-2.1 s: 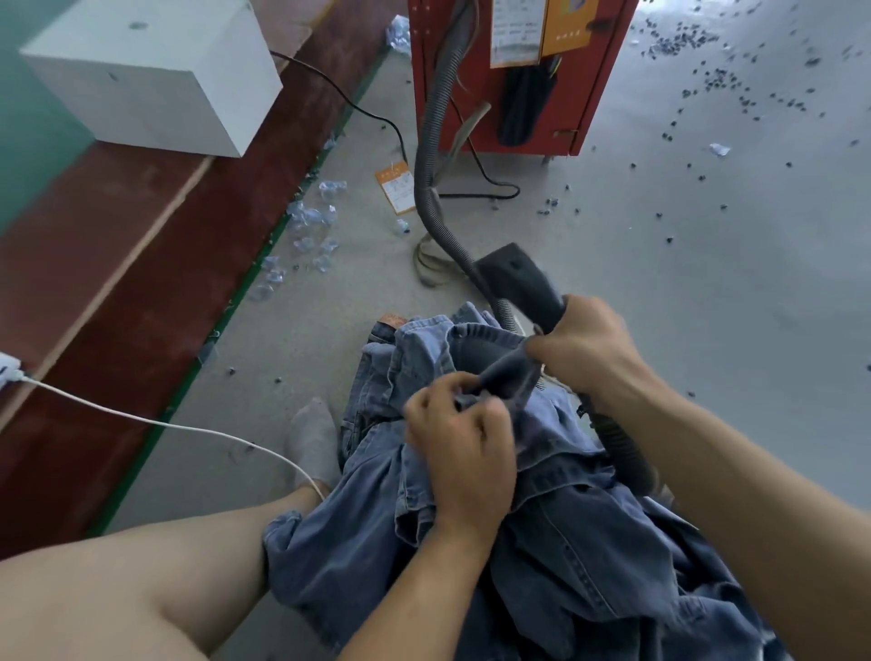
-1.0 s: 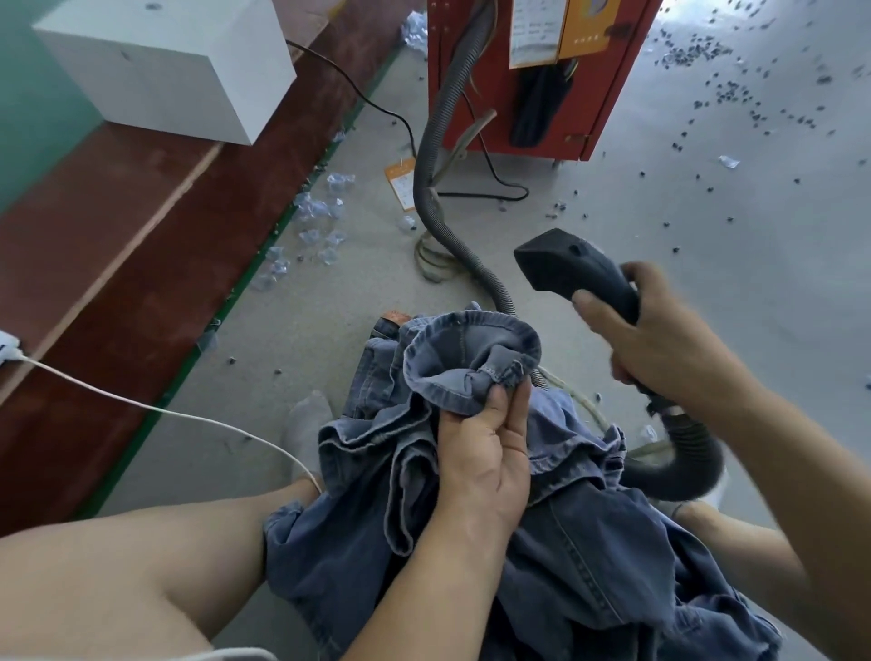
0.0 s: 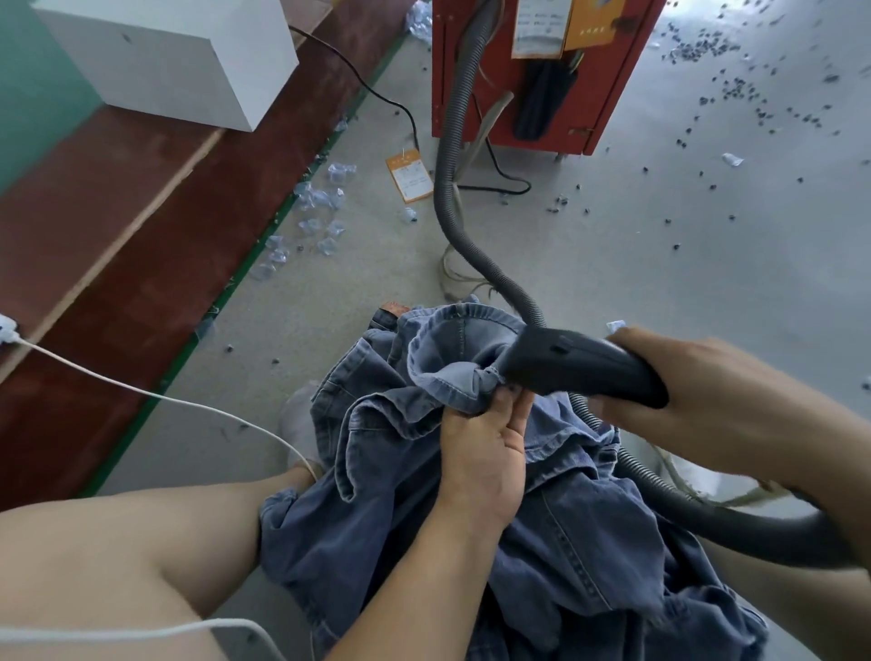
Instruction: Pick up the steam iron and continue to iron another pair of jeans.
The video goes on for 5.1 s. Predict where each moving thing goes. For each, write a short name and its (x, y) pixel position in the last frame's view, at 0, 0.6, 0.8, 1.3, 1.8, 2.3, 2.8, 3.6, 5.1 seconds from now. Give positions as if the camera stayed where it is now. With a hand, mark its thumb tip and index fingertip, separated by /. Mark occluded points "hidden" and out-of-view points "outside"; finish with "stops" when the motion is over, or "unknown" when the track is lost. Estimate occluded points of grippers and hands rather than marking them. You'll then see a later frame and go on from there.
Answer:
black handheld steam iron with hose: (582, 365) (595, 280) (574, 284) (520, 366) (464, 308) (479, 302) (468, 338) (456, 361) (436, 386)
bunch of blue jeans: (517, 504) (500, 499) (498, 488) (502, 481) (482, 461) (497, 456) (503, 466) (517, 479) (516, 505)
left hand: (510, 387)/(490, 353) (411, 466)/(427, 430) (353, 493)/(326, 456) (411, 438)/(401, 442) (424, 447)/(439, 463) (404, 439)/(417, 447) (536, 531)/(500, 470) (543, 529)/(538, 475) (371, 456)/(369, 433)
right hand: (590, 405)/(604, 382) (586, 314)/(607, 302) (578, 317)/(587, 291) (516, 394)/(549, 395) (462, 337)/(493, 337) (480, 332)/(503, 335) (478, 335)/(486, 311) (466, 378)/(461, 362) (441, 411)/(461, 391)

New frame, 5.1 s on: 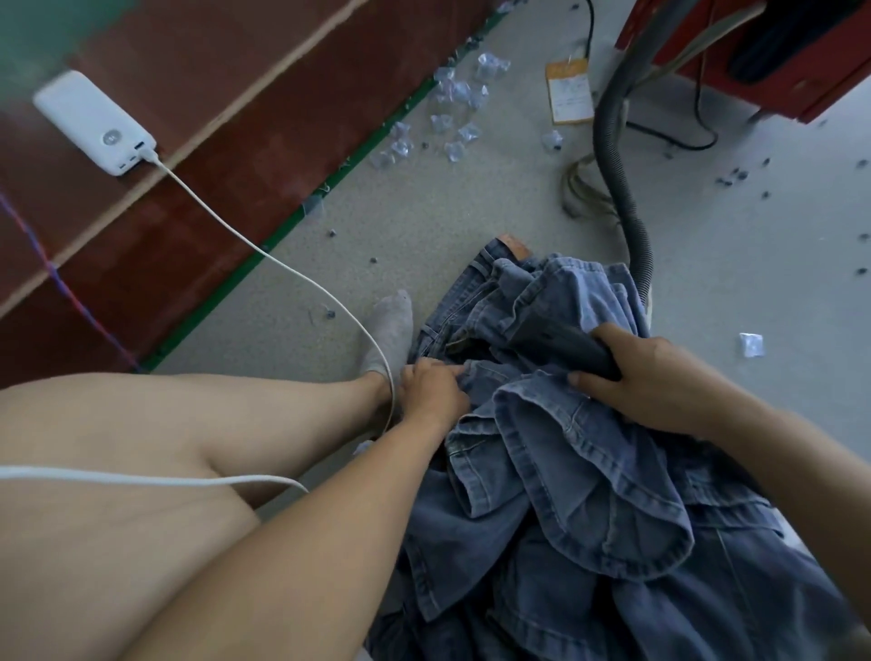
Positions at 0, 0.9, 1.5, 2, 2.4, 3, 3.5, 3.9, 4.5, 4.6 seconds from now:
black handheld steam iron with hose: (569, 346) (750, 353) (762, 401) (787, 452) (770, 465) (853, 429) outside (737, 334) (847, 328) (839, 334)
bunch of blue jeans: (599, 491) (686, 578) (739, 567) (720, 559) (714, 558) (715, 557) (710, 552) (720, 567) (704, 526) (714, 526)
left hand: (459, 389)/(459, 365) (640, 496)/(643, 459) (688, 491)/(659, 468) (610, 407)/(628, 396) (621, 396)/(641, 388) (615, 393)/(663, 392) (639, 470)/(671, 416) (668, 506)/(734, 448) (638, 369)/(637, 365) (647, 362)/(652, 362)
right hand: (568, 375)/(595, 360) (754, 392)/(762, 378) (750, 454)/(779, 421) (803, 508)/(806, 462) (800, 523)/(760, 451) (862, 490)/(848, 428) outside/(854, 465) (708, 407)/(783, 385) (820, 397)/(852, 387) (818, 403)/(850, 390)

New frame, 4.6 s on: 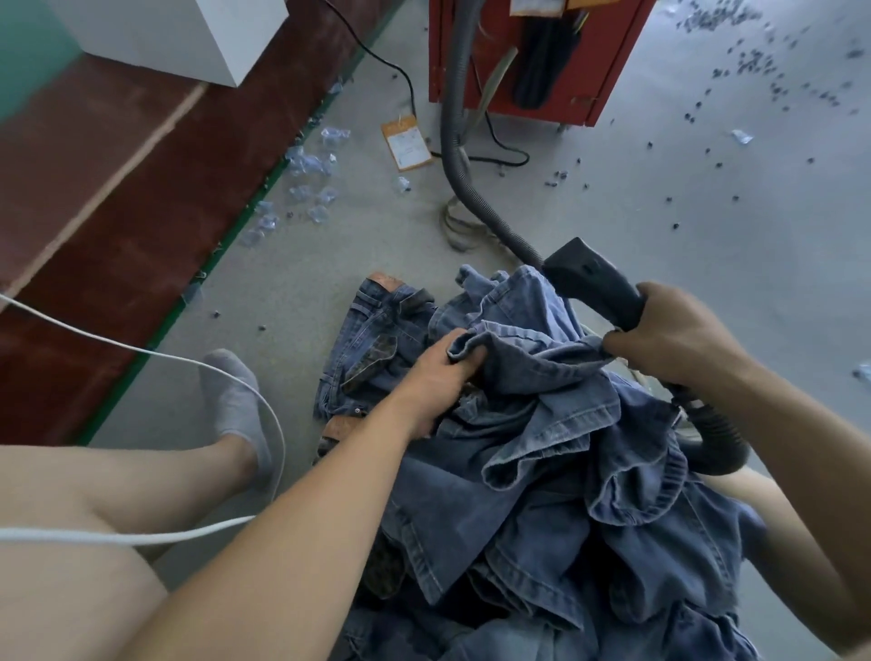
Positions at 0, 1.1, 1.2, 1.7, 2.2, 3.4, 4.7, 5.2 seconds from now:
black handheld steam iron with hose: (599, 284) (536, 383) (566, 319) (600, 280) (578, 264) (532, 295) (593, 277) (635, 266)
bunch of blue jeans: (565, 470) (564, 490) (564, 486) (561, 485) (558, 480) (549, 434) (585, 441) (581, 438)
left hand: (481, 349)/(487, 347) (507, 413)/(507, 376) (502, 412)/(505, 380) (495, 429)/(511, 397) (477, 452)/(530, 413) (535, 392)/(476, 381) (529, 356)/(523, 358) (560, 369)/(568, 362)
right hand: (605, 341)/(621, 324) (565, 420)/(555, 389) (580, 364)/(579, 334) (610, 326)/(611, 308) (592, 311)/(594, 298) (533, 319)/(558, 322) (594, 309)/(611, 304) (632, 297)/(654, 297)

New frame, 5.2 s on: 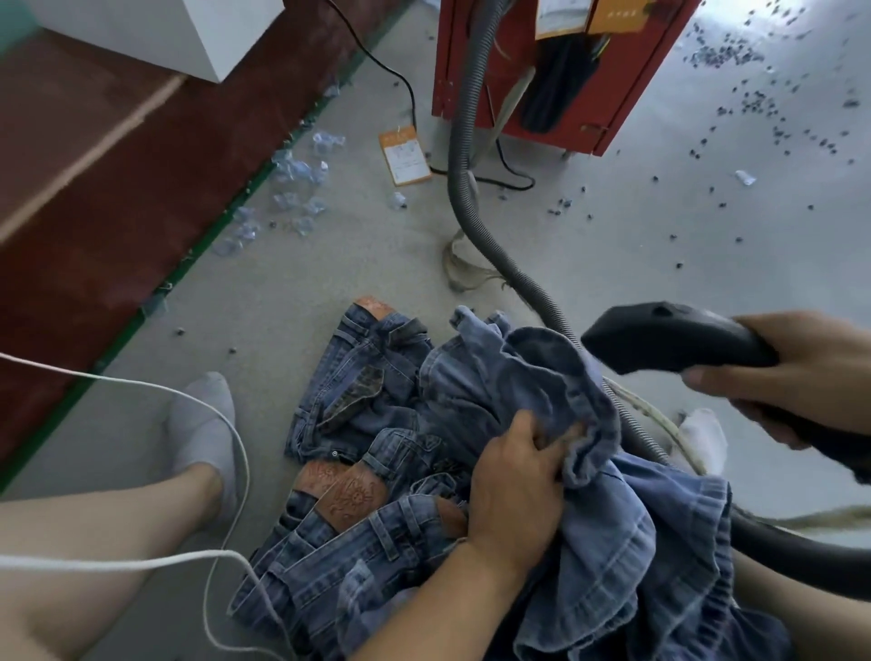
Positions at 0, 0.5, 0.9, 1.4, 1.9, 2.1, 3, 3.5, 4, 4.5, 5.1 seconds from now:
black handheld steam iron with hose: (676, 341) (607, 292) (555, 329) (567, 324) (631, 288) (614, 377) (684, 371) (686, 398) (680, 394) (653, 414) (660, 360)
bunch of blue jeans: (599, 532) (566, 521) (574, 491) (583, 474) (602, 499) (606, 511) (608, 534) (617, 549) (637, 563) (628, 566) (619, 565)
left hand: (577, 444)/(584, 434) (466, 375)/(520, 392) (528, 403)/(454, 384) (498, 379)/(493, 362) (517, 387)/(529, 347) (527, 397)/(542, 352) (528, 433)/(547, 427) (534, 469)/(579, 481) (598, 482)/(627, 438) (593, 488)/(625, 460) (579, 491)/(597, 487)
right hand: (675, 380)/(694, 377) (604, 323)/(624, 318) (556, 359)/(576, 350) (570, 352)/(590, 344) (626, 319)/(646, 317) (629, 406)/(650, 399) (696, 414)/(708, 402) (703, 448)/(712, 432) (692, 439)/(706, 420) (684, 452)/(690, 436) (679, 408)/(685, 379)

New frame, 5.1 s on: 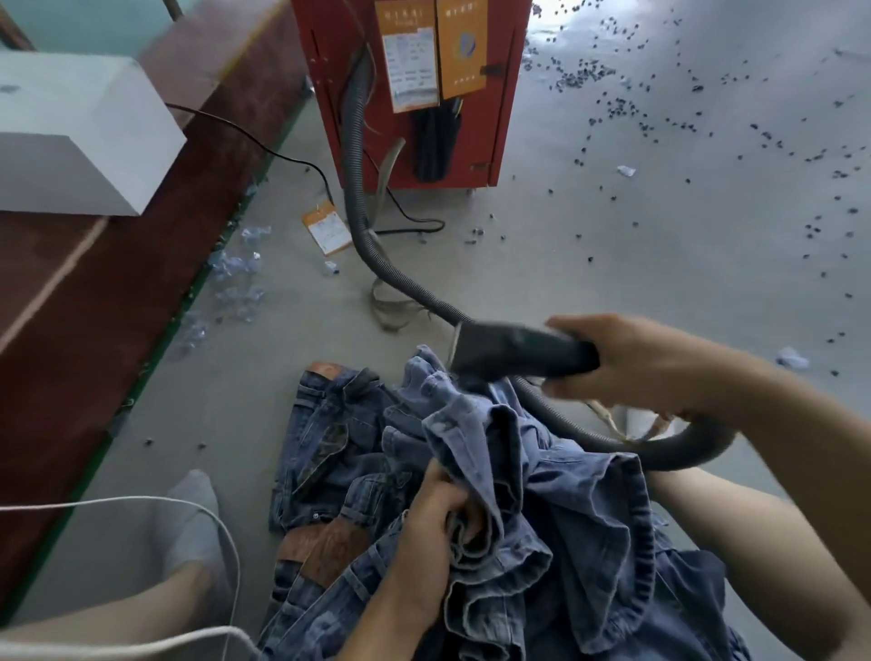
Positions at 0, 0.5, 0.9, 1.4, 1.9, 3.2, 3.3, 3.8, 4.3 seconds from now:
black handheld steam iron with hose: (523, 353) (566, 338) (553, 353) (645, 360) (593, 452) (498, 434) (514, 408) (541, 372) (529, 380)
bunch of blue jeans: (531, 532) (523, 507) (543, 501) (549, 519) (547, 537) (518, 518) (522, 513) (544, 517) (542, 518)
left hand: (485, 479)/(504, 471) (469, 368)/(489, 437) (513, 444)/(456, 419) (529, 538)/(532, 527) (509, 510)/(500, 507) (433, 443)/(455, 446) (442, 434)/(453, 437) (483, 428)/(475, 399) (492, 429)/(490, 411)
right hand: (548, 387)/(544, 363) (588, 363)/(586, 344) (574, 373)/(568, 354) (673, 409)/(639, 352) (651, 479)/(592, 440) (531, 470)/(518, 453) (538, 450)/(539, 434) (548, 405)/(560, 383) (538, 404)/(547, 396)

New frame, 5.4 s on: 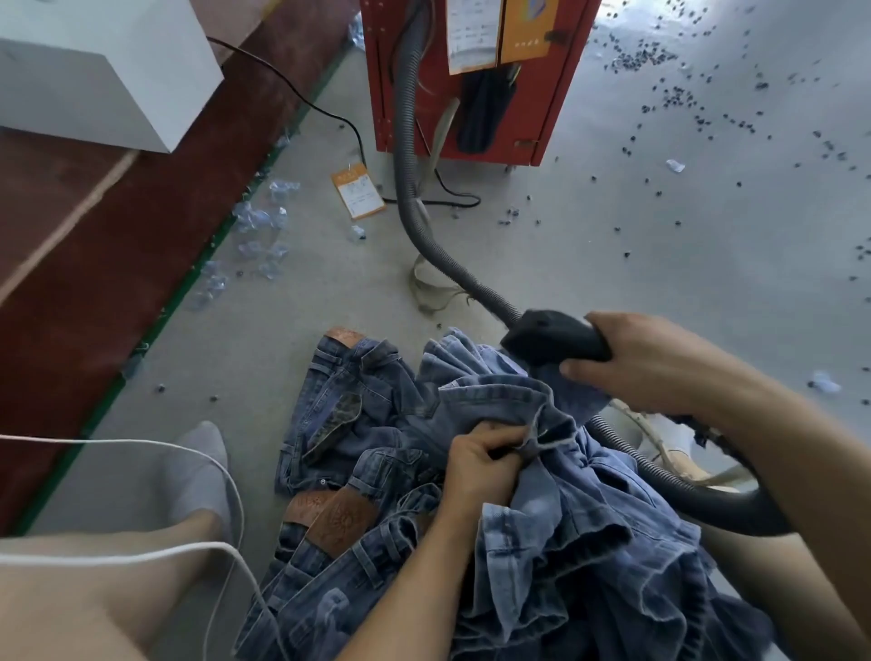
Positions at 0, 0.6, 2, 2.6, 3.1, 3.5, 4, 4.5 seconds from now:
black handheld steam iron with hose: (558, 339) (579, 366) (563, 389) (610, 341) (535, 378) (557, 424) (579, 363) (579, 325)
left hand: (519, 452)/(529, 433) (498, 448)/(525, 438) (523, 431)/(512, 419) (510, 437)/(505, 423) (514, 446)/(512, 412) (516, 435)/(508, 405) (502, 440)/(501, 402) (492, 430)/(505, 408)
right hand: (562, 365)/(574, 357) (594, 399)/(600, 392) (572, 413)/(590, 409) (612, 371)/(623, 367) (540, 403)/(558, 390) (576, 444)/(585, 435) (585, 393)/(606, 383) (580, 360)/(607, 355)

